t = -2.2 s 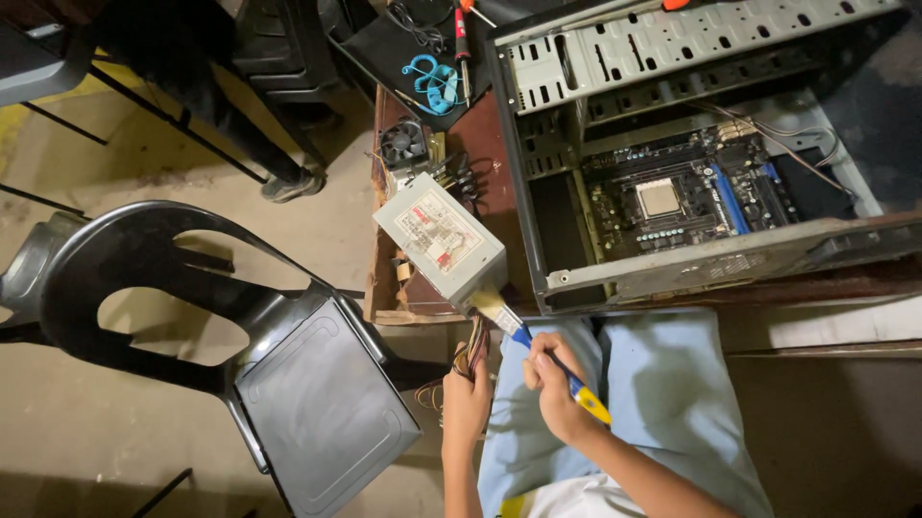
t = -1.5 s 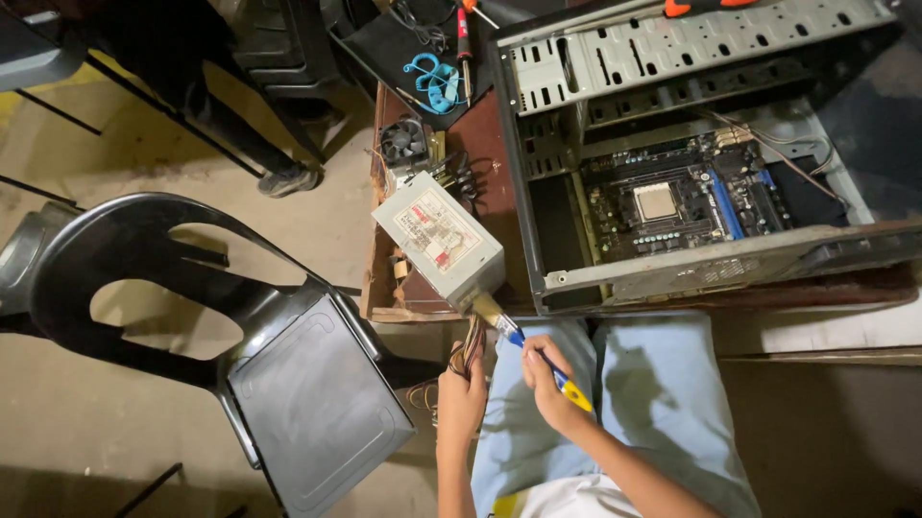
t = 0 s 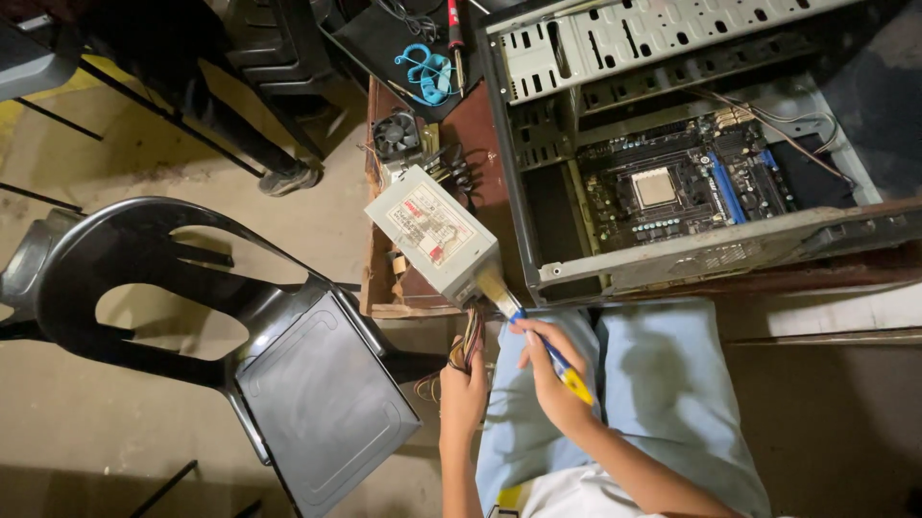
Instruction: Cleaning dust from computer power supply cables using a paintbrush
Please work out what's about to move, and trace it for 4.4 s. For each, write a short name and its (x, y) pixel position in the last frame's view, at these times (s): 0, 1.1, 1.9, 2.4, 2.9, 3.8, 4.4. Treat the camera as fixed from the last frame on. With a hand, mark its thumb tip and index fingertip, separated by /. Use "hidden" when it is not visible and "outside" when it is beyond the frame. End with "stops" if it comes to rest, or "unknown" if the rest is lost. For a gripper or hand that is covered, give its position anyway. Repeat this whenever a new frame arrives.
blue and yellow paintbrush: (534, 335) (535, 341) (515, 357) (532, 336) (541, 326) (514, 357) (517, 349)
right hand: (529, 342)/(520, 326) (525, 344)/(518, 328) (510, 368)/(497, 356) (520, 346)/(514, 325) (531, 337)/(536, 303) (508, 366)/(510, 354) (517, 360)/(510, 340)

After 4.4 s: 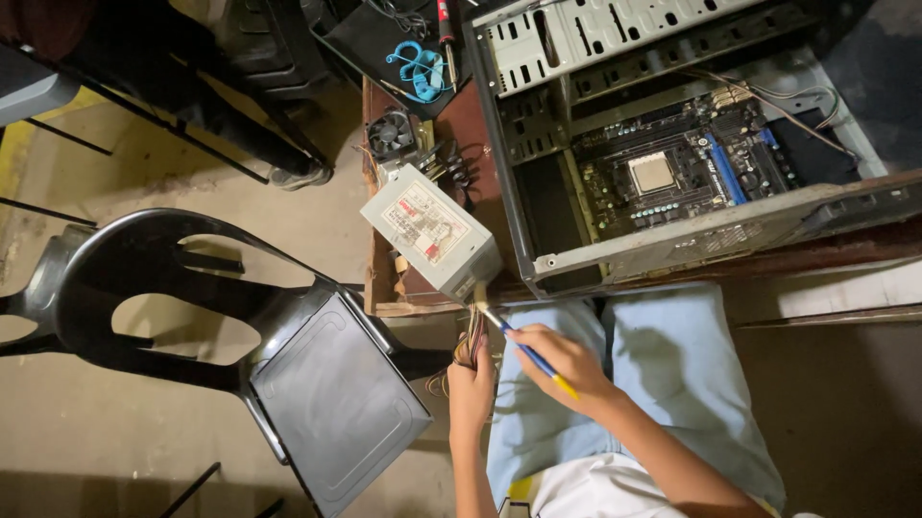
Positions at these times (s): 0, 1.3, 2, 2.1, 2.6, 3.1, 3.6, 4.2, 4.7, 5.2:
blue and yellow paintbrush: (520, 344) (519, 346) (530, 341) (523, 346) (519, 352) (520, 350) (555, 332) (531, 343) (527, 333) (522, 346)
left hand: (484, 345)/(490, 339) (487, 341)/(496, 345) (487, 339)/(497, 341) (488, 340)/(498, 349) (489, 342)/(496, 344) (491, 342)/(498, 347) (481, 340)/(450, 332) (537, 356)/(527, 354) (529, 343)/(526, 323) (515, 350)/(514, 323)
right hand: (520, 355)/(512, 335) (515, 356)/(508, 332) (526, 350)/(522, 333) (522, 357)/(519, 344) (512, 359)/(508, 343) (518, 361)/(511, 345) (546, 341)/(549, 320) (526, 351)/(524, 340) (517, 348)/(518, 328) (514, 352)/(510, 333)

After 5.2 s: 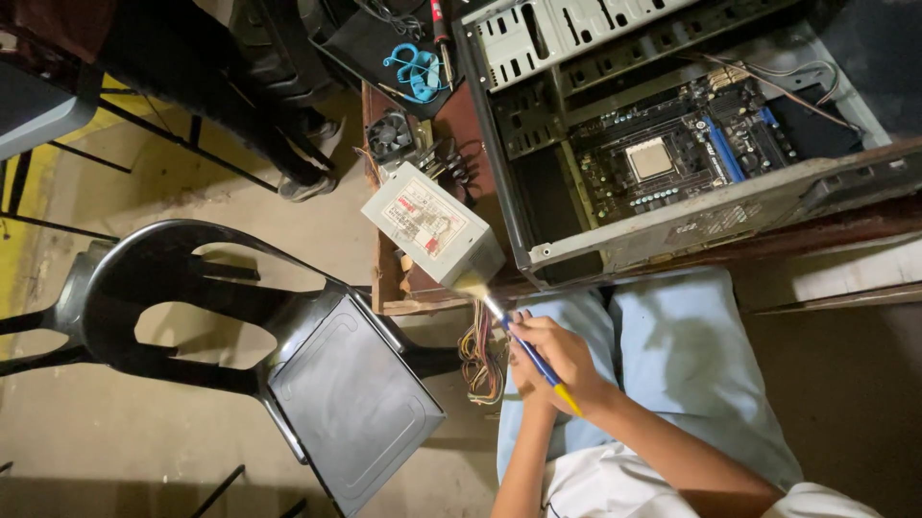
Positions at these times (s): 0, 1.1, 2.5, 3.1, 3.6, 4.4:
blue and yellow paintbrush: (521, 342) (509, 353) (539, 319) (537, 317) (534, 333) (520, 343)
left hand: (520, 350)/(518, 322) (510, 345)/(525, 315) (542, 332)/(534, 313) (549, 333)/(535, 313) (540, 337)/(522, 317) (539, 336)/(532, 311)
right hand: (514, 348)/(509, 329) (519, 334)/(522, 314) (522, 334)/(519, 321) (522, 335)/(520, 324) (529, 330)/(527, 317) (517, 348)/(511, 333)

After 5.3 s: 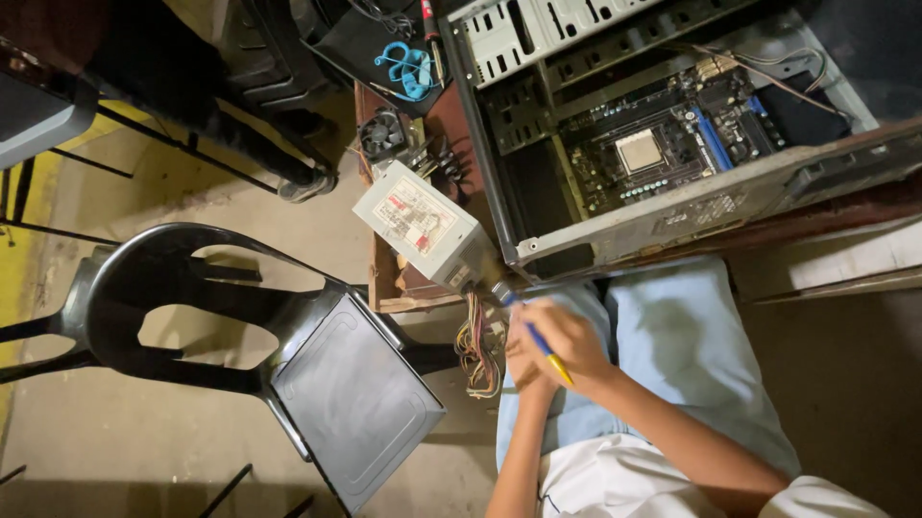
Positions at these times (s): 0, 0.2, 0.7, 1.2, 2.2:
blue and yellow paintbrush: (523, 319) (531, 317) (530, 321) (607, 363) (823, 137)
left hand: (544, 334)/(528, 312) (544, 333)/(528, 311) (543, 324)/(525, 306) (558, 355)/(532, 323) (550, 221)/(544, 252)
right hand: (519, 327)/(519, 316) (523, 330)/(518, 319) (518, 326)/(516, 320) (602, 369)/(584, 358) (805, 138)/(804, 151)

